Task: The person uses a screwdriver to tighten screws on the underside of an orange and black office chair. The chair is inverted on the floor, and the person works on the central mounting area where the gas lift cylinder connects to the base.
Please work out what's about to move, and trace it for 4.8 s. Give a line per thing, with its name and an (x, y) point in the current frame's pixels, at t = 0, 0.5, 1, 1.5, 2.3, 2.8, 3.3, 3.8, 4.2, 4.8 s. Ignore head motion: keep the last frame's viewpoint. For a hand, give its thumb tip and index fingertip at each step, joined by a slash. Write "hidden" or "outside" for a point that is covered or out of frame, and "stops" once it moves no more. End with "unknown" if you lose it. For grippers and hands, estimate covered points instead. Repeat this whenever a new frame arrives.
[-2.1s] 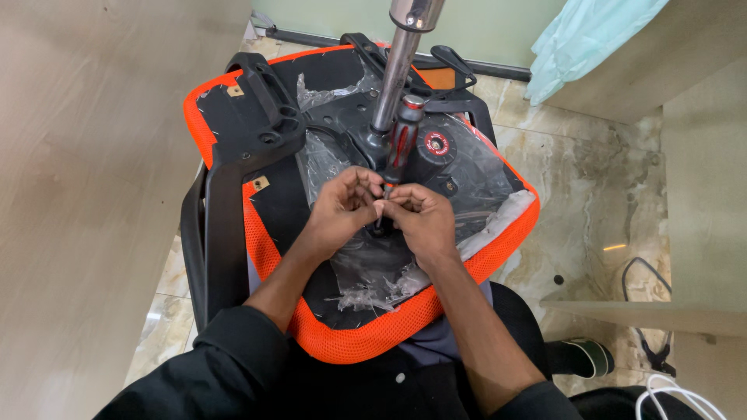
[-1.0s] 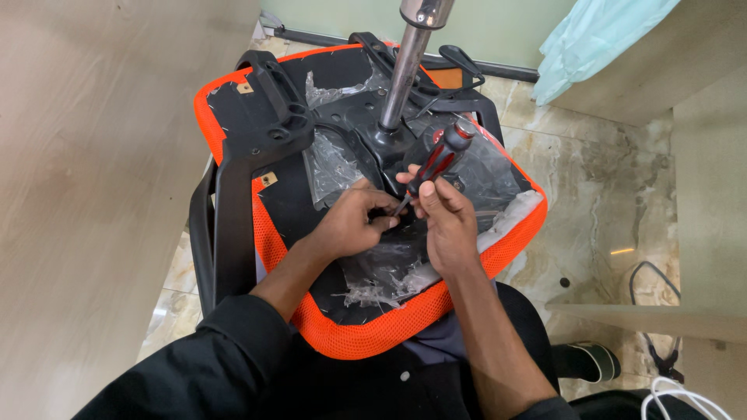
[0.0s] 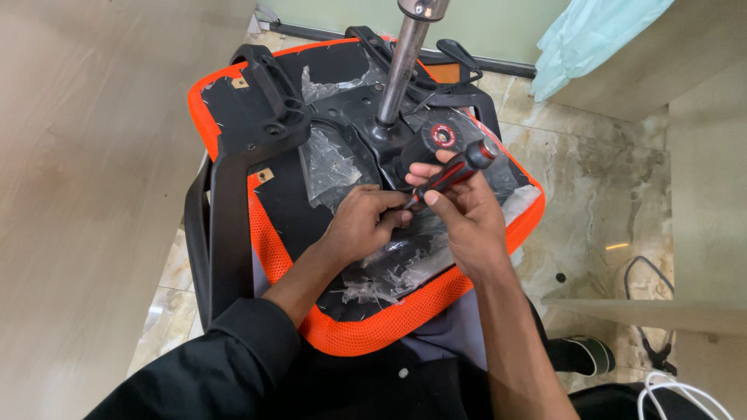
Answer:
right hand: (427, 197)/(439, 158) (427, 193)/(433, 160) (439, 190)/(446, 162) (429, 180)/(436, 165) (421, 178)/(431, 163) (433, 180)/(447, 155) (442, 187)/(455, 151) (445, 184)/(456, 149) (443, 175)/(454, 158) (453, 184)/(460, 154)

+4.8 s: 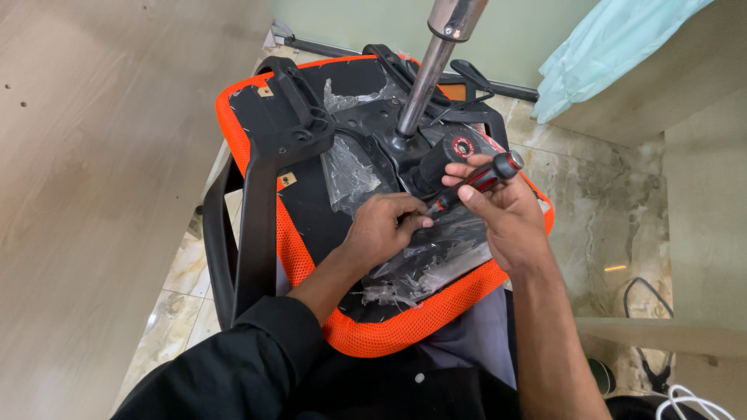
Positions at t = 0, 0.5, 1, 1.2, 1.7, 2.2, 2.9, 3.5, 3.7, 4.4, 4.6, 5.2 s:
red and black screwdriver: (473, 183) (468, 178) (467, 173) (471, 183) (473, 184) (469, 181) (464, 174) (463, 174) (467, 179) (468, 179) (459, 174) (450, 167)
right hand: (466, 193)/(473, 166) (448, 188)/(459, 172) (443, 192)/(457, 186) (457, 193)/(473, 162) (466, 193)/(472, 162) (462, 195)/(467, 165) (454, 189)/(468, 153) (463, 182)/(490, 136) (446, 173)/(479, 147) (448, 179)/(468, 157) (447, 186)/(456, 153) (425, 182)/(440, 163)

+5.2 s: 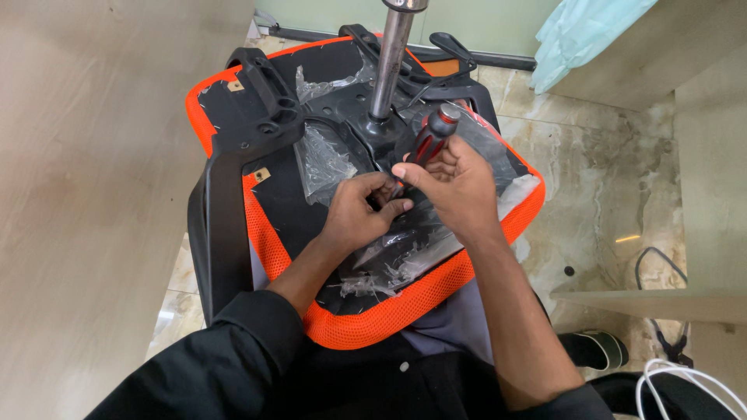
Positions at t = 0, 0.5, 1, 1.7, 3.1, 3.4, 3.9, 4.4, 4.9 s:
red and black screwdriver: (423, 149) (427, 150) (428, 156) (423, 150) (424, 145) (430, 152) (432, 157) (430, 158) (438, 164)
left hand: (410, 204)/(391, 203) (409, 204)/(391, 203) (407, 205)/(391, 203) (408, 200)/(398, 195) (399, 196)/(395, 188) (405, 202)/(396, 194) (404, 200)/(394, 197) (406, 207)/(388, 200) (408, 208)/(388, 199)
right hand: (397, 167)/(412, 146) (406, 170)/(413, 144) (410, 174)/(412, 145) (404, 178)/(407, 140) (411, 181)/(415, 151) (399, 174)/(412, 156) (401, 173)/(415, 164) (401, 173)/(418, 154) (405, 173)/(420, 154)

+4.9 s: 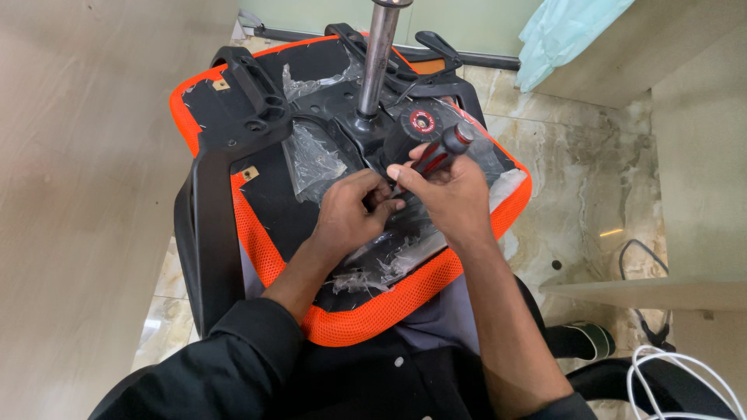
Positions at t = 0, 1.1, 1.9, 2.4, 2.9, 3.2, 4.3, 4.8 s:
right hand: (398, 172)/(412, 153) (405, 167)/(422, 147) (407, 173)/(421, 141) (405, 173)/(422, 153) (411, 173)/(425, 151) (426, 174)/(435, 137) (415, 185)/(423, 141) (418, 172)/(430, 139)

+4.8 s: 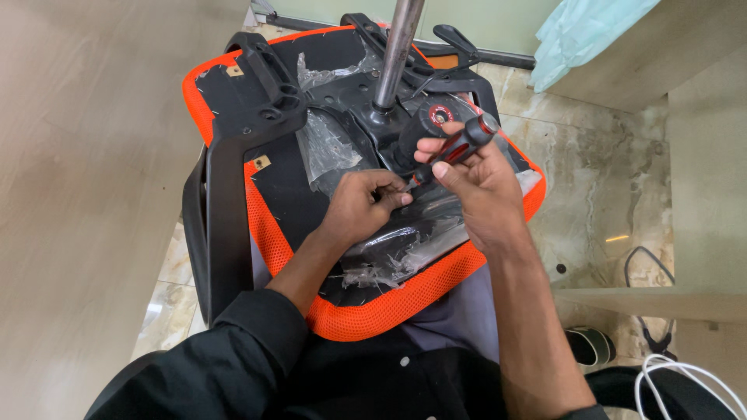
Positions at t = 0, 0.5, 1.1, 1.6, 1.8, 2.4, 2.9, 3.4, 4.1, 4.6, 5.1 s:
right hand: (434, 168)/(448, 135) (440, 169)/(449, 131) (440, 167)/(447, 133) (441, 173)/(448, 135) (432, 162)/(445, 145) (434, 165)/(449, 147) (444, 162)/(458, 144) (443, 172)/(454, 138) (439, 165)/(453, 142) (441, 172)/(455, 135) (451, 174)/(457, 142)

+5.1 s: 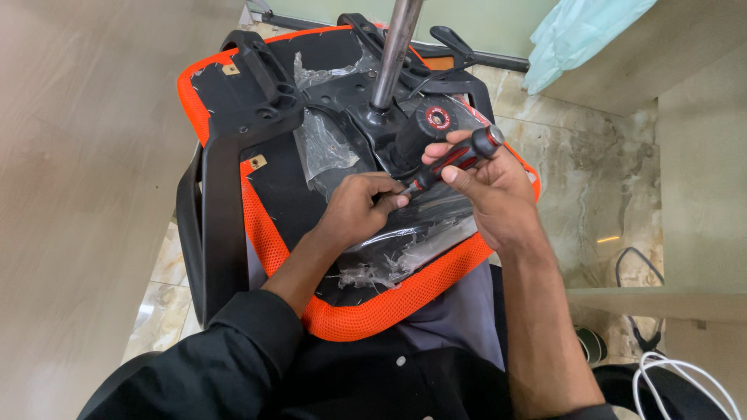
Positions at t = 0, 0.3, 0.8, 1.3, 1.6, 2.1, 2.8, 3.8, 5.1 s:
red and black screwdriver: (451, 163) (456, 166) (452, 159) (456, 164) (457, 164) (463, 174) (460, 163) (456, 162) (461, 170)
right hand: (447, 173)/(453, 141) (434, 157)/(449, 151) (434, 158)/(445, 143) (439, 168)/(455, 167) (452, 171)/(465, 140) (469, 166)/(474, 150) (464, 160)/(486, 132) (461, 164)/(476, 132) (449, 151)/(465, 151)

